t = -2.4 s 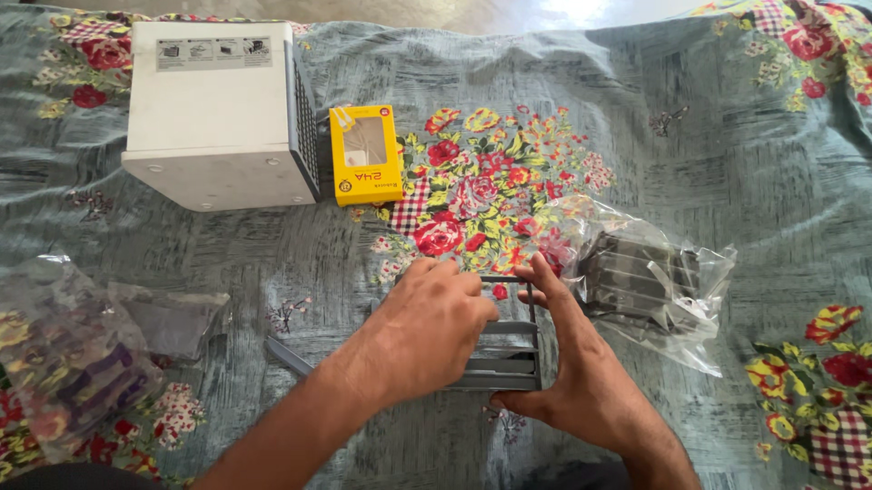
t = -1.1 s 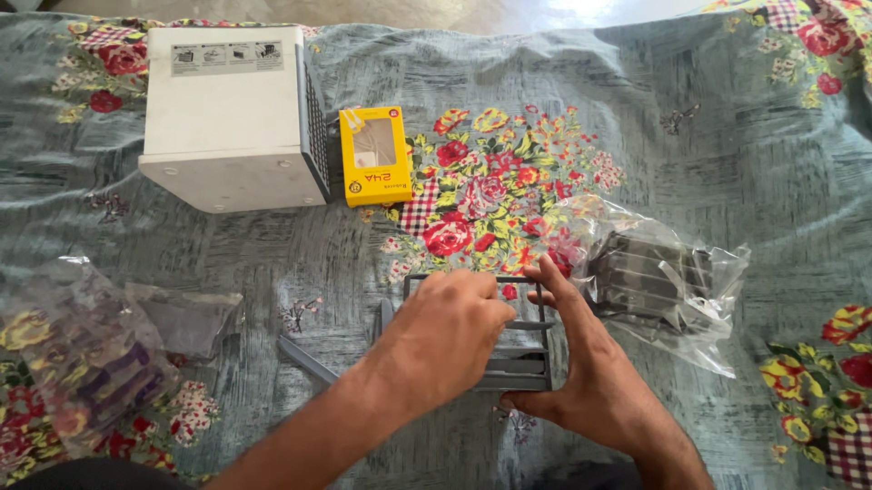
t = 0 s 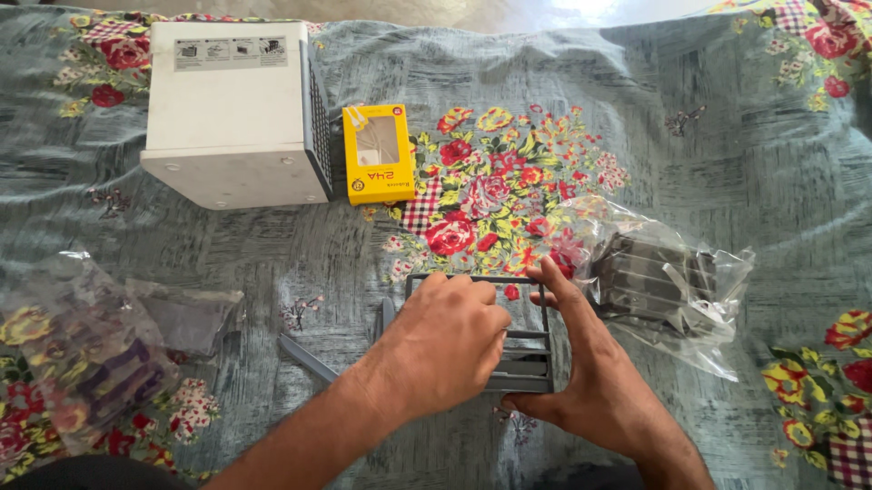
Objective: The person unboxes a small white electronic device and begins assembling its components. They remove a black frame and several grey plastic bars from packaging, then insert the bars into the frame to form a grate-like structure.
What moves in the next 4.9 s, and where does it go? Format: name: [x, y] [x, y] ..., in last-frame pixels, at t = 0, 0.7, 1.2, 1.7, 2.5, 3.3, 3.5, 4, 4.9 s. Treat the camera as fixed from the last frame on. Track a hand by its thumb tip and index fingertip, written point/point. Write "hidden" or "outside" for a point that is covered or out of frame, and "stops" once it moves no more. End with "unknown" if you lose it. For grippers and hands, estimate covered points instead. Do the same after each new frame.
grey plastic bar: [518, 335] [484, 336] stops
grey plastic bar: hidden [372, 367] [378, 372] [369, 287] [513, 306] [512, 313] [512, 312] [491, 315] [491, 315]
grey plastic bar: [388, 316] [388, 316] [388, 316] [388, 316] hidden hidden hidden hidden [392, 351]
left hand: [500, 341]/[488, 340] [355, 343]/[336, 339] [382, 351]/[368, 345] [385, 269]/[396, 261] [491, 311]/[507, 299] [486, 317]/[503, 308] [489, 319]/[505, 306] [446, 281]/[459, 256] [401, 334]/[378, 327]

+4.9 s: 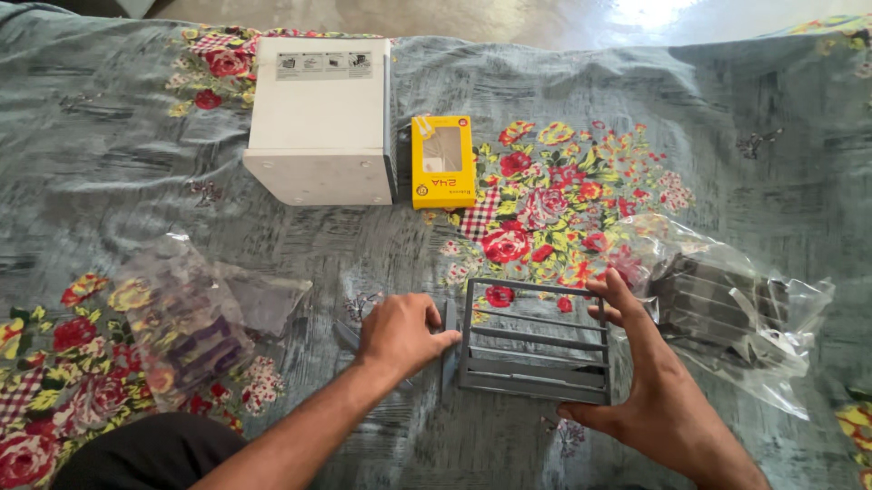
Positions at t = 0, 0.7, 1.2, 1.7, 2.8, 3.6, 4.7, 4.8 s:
grey plastic bar: [448, 351] [453, 254] [590, 299] [579, 311] [537, 308] stops
grey plastic bar: [387, 354] [387, 354] [387, 354] [387, 354] [387, 354] [412, 271] [555, 280] [552, 287]
left hand: [456, 337]/[434, 328] [450, 257]/[450, 249] [568, 300]/[569, 302] [557, 310]/[550, 314] [407, 256]/[403, 253] [387, 286]/[386, 282] [515, 278]/[522, 271] [512, 288]/[521, 282]
right hand: [566, 413]/[615, 268] [568, 416]/[621, 266] [569, 420]/[637, 253] [566, 421]/[635, 253] [566, 413]/[630, 258] [556, 411]/[620, 261] stops

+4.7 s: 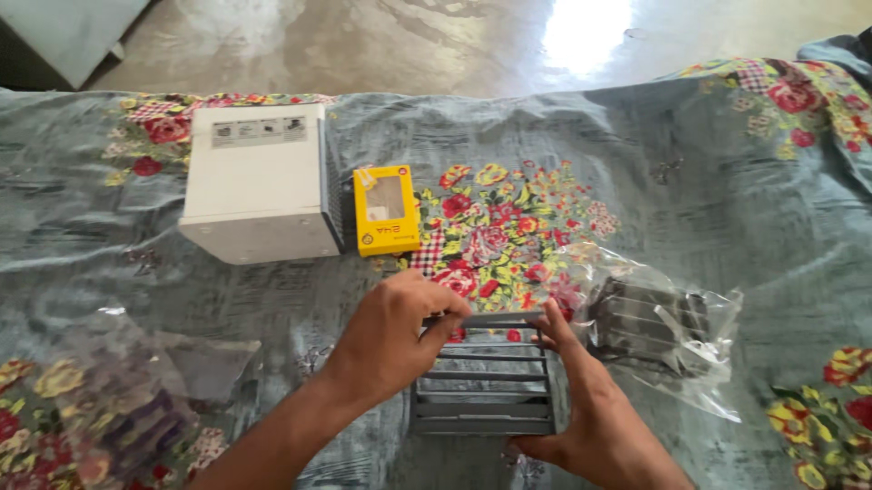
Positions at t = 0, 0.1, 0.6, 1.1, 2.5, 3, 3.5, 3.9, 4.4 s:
left hand: [459, 318]/[465, 311] [459, 328]/[467, 320] [461, 334]/[464, 328] [458, 335]/[462, 331] [460, 334]/[465, 328] [459, 336]/[467, 329] [457, 316]/[462, 309] [402, 332]/[406, 311] [417, 333]/[417, 327]

